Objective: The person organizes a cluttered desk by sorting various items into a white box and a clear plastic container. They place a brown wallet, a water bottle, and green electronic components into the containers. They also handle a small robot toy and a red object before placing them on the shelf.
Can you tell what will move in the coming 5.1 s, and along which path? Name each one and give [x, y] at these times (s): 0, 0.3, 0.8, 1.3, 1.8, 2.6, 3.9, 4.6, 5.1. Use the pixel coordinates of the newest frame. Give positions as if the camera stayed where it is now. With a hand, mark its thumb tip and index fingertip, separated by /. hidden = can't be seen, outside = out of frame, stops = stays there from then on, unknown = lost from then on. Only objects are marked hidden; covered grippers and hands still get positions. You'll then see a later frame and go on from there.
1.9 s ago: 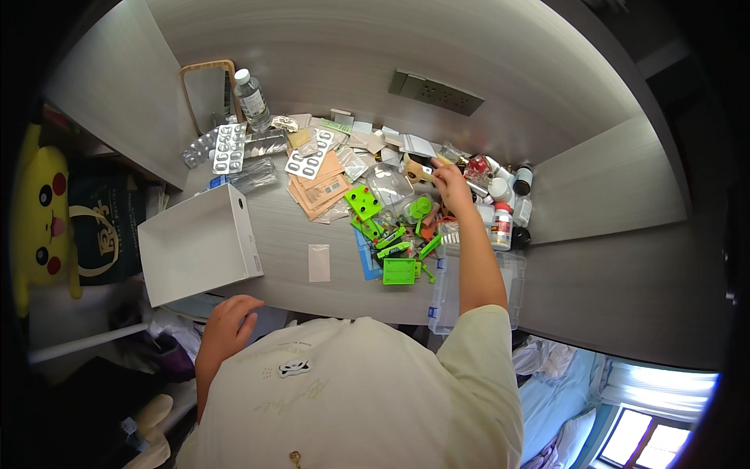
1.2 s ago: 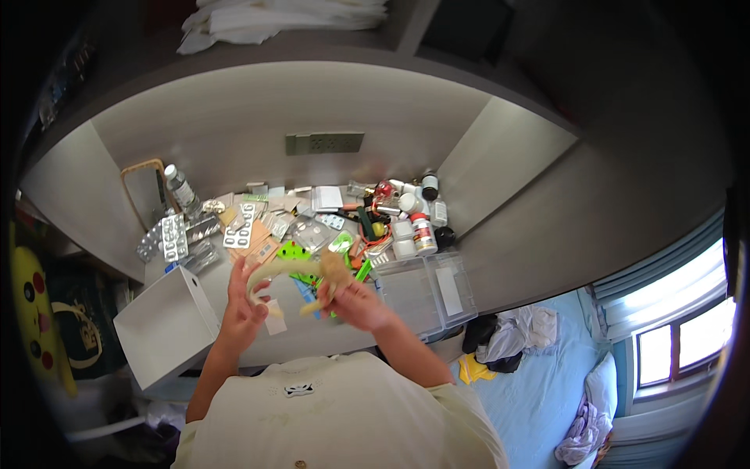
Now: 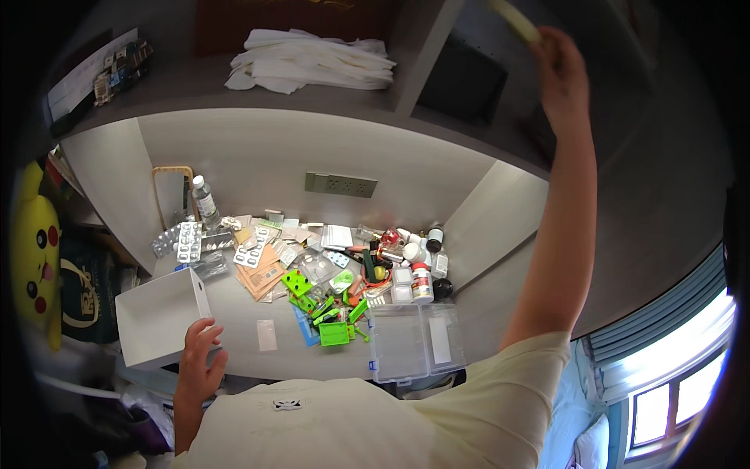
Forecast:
beige flexible strip: [513, 19] [493, 39] hidden hidden hidden hidden hidden hidden hidden
small pale pink packet: [266, 335] [266, 335] [266, 335] [285, 322] [290, 316] hidden hidden hidden hidden
clear plastic hinged container: [414, 341] [414, 341] [414, 341] [419, 343] [430, 348] [256, 327] [262, 319] stops
green plate with black holes: [295, 283] [295, 283] [295, 283] [295, 283] [295, 283] [295, 283] [279, 326] [283, 313] [283, 313]
green part in a clear bag: [342, 281] [342, 281] [342, 281] [342, 281] [342, 281] [342, 281] [342, 281] [342, 281] [307, 322]
left hand: [224, 355]/[221, 331] [206, 369]/[205, 348] [227, 376]/[227, 360] [282, 348]/[284, 329] [285, 357]/[293, 339] [225, 341]/[216, 327] [274, 357]/[272, 339] [274, 352]/[274, 332] [264, 357]/[265, 340]
right hand: [533, 44]/[538, 37] [518, 44]/[529, 30] [394, 337]/[403, 321] [433, 375]/[444, 383] [438, 382]/[443, 379] [297, 307]/[297, 292] [295, 329]/[294, 327] [339, 294]/[349, 266] [309, 336]/[313, 313]

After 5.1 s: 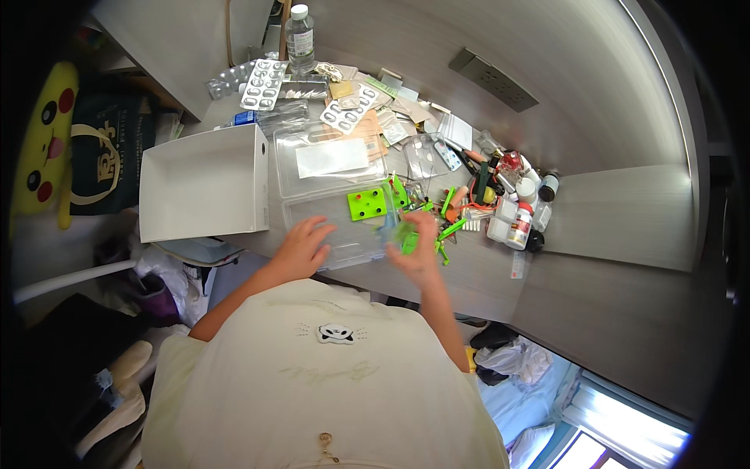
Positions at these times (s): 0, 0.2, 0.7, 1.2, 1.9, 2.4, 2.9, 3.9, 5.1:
green part in a clear bag: [404, 234] [364, 236] [374, 229] stops
green rectangular tray: [423, 248] [423, 248] [423, 248] [436, 246] [327, 212] stops
green module with red terminals: hidden hidden hidden [423, 250] [423, 250] [424, 248] [369, 244] [377, 242] [377, 242]
narrow green module: [451, 229] [451, 229] [451, 229] [451, 229] [451, 229] [451, 229] [451, 229] [457, 228] [336, 233]
left hand: [326, 249]/[333, 229] [334, 251]/[343, 231] [349, 250]/[356, 223] [331, 238]/[339, 219] [329, 251]/[331, 221] [327, 240]/[333, 216] [334, 268]/[347, 250] [351, 263]/[365, 247] [327, 262]/[331, 244]
right hand: [392, 243]/[407, 217] [358, 249]/[376, 227] [410, 242]/[430, 231] [441, 252]/[446, 244] [375, 220]/[379, 213] [415, 261]/[427, 242] [378, 257]/[369, 240] [452, 232]/[464, 226] [430, 229]/[432, 218]

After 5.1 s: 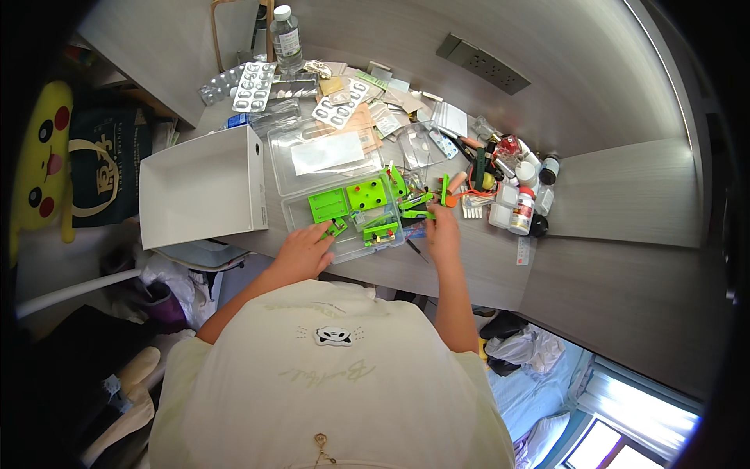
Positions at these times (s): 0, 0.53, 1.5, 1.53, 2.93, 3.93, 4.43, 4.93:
long green module: [417, 215] [342, 246] [345, 244] [345, 244] [345, 244] [345, 244] [345, 244] hidden
slim green module: [416, 200] [416, 200] [389, 203] [359, 214] [304, 221] [296, 214] [296, 214] hidden
flat green module: [396, 181] [396, 181] [396, 181] [396, 181] [422, 190] [327, 216] [317, 215] [317, 215]
black rectangular panel: hidden [414, 219] [414, 219] [414, 219] [414, 219] [426, 219] [432, 220] [358, 201]
left hand: [328, 258]/[331, 240] [321, 248]/[326, 233] [324, 261]/[326, 256] [321, 259]/[322, 255] [314, 253]/[319, 247] [323, 255]/[332, 232] [317, 247]/[323, 225] [324, 253]/[335, 233]
right hand: [430, 219]/[432, 207] [357, 248]/[354, 238] [399, 216]/[395, 202] [383, 222]/[377, 208] [436, 192]/[430, 197] [404, 224]/[409, 213] [435, 232]/[442, 221] [384, 202]/[383, 187]

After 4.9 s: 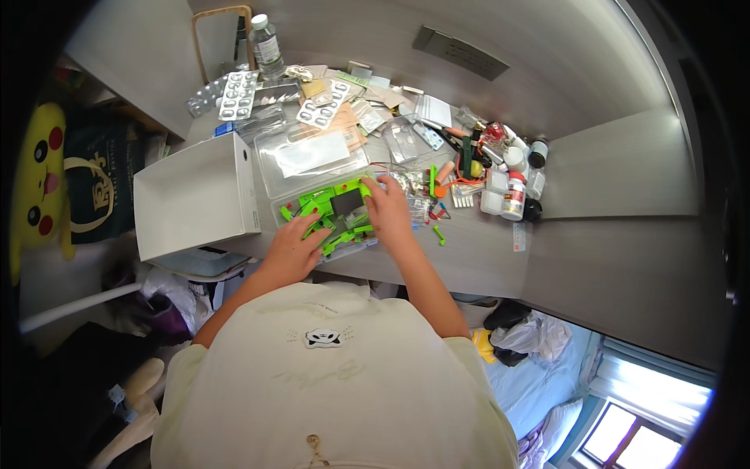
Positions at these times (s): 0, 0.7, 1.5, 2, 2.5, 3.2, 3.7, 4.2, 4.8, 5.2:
small green peg: [439, 236] [399, 227] hidden hidden hidden hidden hidden hidden hidden hidden
green rectangular module: [432, 179] [432, 179] [432, 179] [432, 179] [437, 180] [302, 245] [313, 252] stops
empty clear plastic bag: [411, 183] [411, 183] [411, 183] [411, 183] [411, 183] [411, 183] [411, 183] [409, 183] [412, 188] [464, 220]
left hand: [317, 252]/[326, 232] [346, 229]/[348, 198] [313, 237]/[321, 212] [306, 234]/[309, 206] [302, 235]/[306, 209] [287, 254]/[296, 234] [308, 259]/[310, 251] [304, 253]/[305, 248] stops
right hand: [373, 197]/[371, 183] [400, 232]/[403, 228] [398, 240]/[403, 240] [397, 205]/[405, 196] [443, 191]/[442, 193] [324, 253]/[325, 250] [411, 218]/[411, 214] [433, 179]/[432, 170] [420, 190]/[424, 187] [468, 225]/[471, 221]

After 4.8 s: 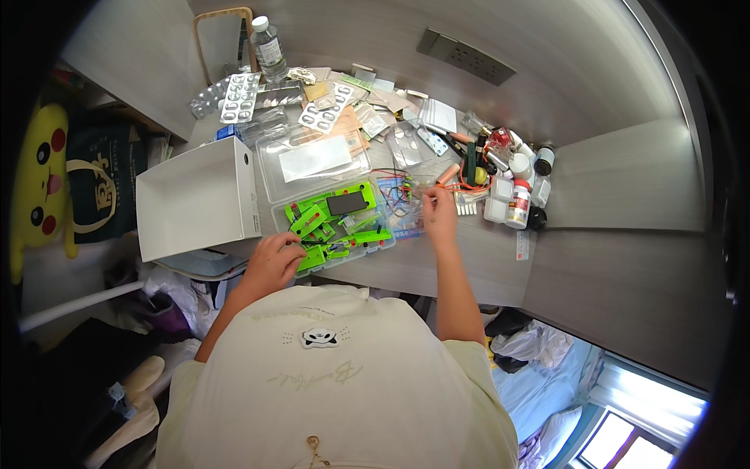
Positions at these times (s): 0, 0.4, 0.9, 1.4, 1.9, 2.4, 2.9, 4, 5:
empty clear plastic bag: [416, 195] [468, 228] [469, 243] stops
small green and black component: hidden [409, 191] [408, 187] [439, 186] [458, 185] [333, 227] hidden hidden hidden
small clear bag of metal parts: hidden [429, 216] [429, 216] [429, 216] [429, 216] [429, 216] [430, 214] [426, 219] [351, 213]
left hand: [297, 262]/[301, 256] [299, 260]/[303, 254] [301, 259]/[305, 254] [290, 262]/[294, 257] [297, 256]/[301, 251] [300, 255]/[304, 247] [335, 264]/[341, 239] [341, 269]/[347, 242] [342, 258]/[353, 234]
right hand: [424, 197]/[429, 194] [471, 233]/[475, 229] [418, 186]/[421, 182] [440, 188]/[443, 181] [462, 193]/[467, 184] [344, 236]/[340, 227] [430, 220]/[438, 211] [421, 234]/[430, 224] [383, 232]/[386, 224]

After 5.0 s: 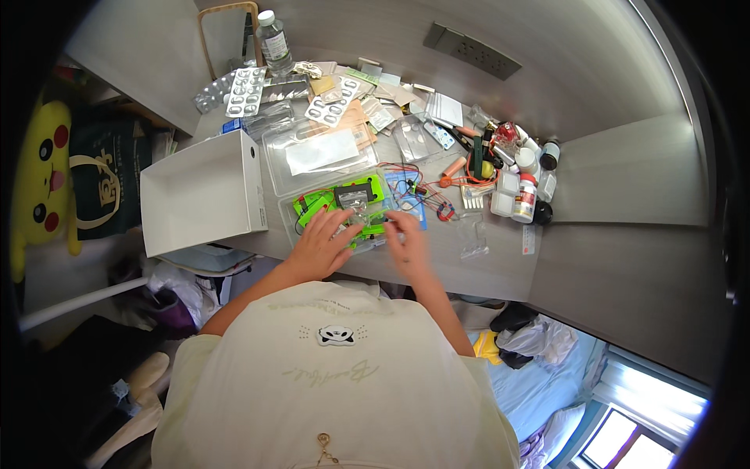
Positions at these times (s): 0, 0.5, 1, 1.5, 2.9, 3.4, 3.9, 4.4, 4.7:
small clear bag of metal parts: [357, 206] [352, 213] [348, 219] hidden hidden [344, 227] [347, 224] [343, 230] [339, 230]
red and black wires: [405, 181] [405, 181] [405, 181] [405, 181] [416, 192] [415, 184] [416, 190] [415, 192] [410, 187]
left hand: [349, 252]/[359, 227] [355, 229]/[373, 210] [342, 243]/[348, 224] [360, 239]/[374, 212] [367, 239]/[376, 208] [333, 220]/[328, 190] [339, 240]/[342, 228] [328, 233]/[331, 229] [312, 235]/[314, 231]
right hand: [389, 225]/[392, 217] [407, 260]/[410, 253] [375, 209]/[376, 202] [417, 197]/[420, 189] [446, 210]/[447, 205] [398, 213]/[398, 204] [447, 209]/[455, 201] [436, 201]/[437, 196] [363, 212]/[365, 206]

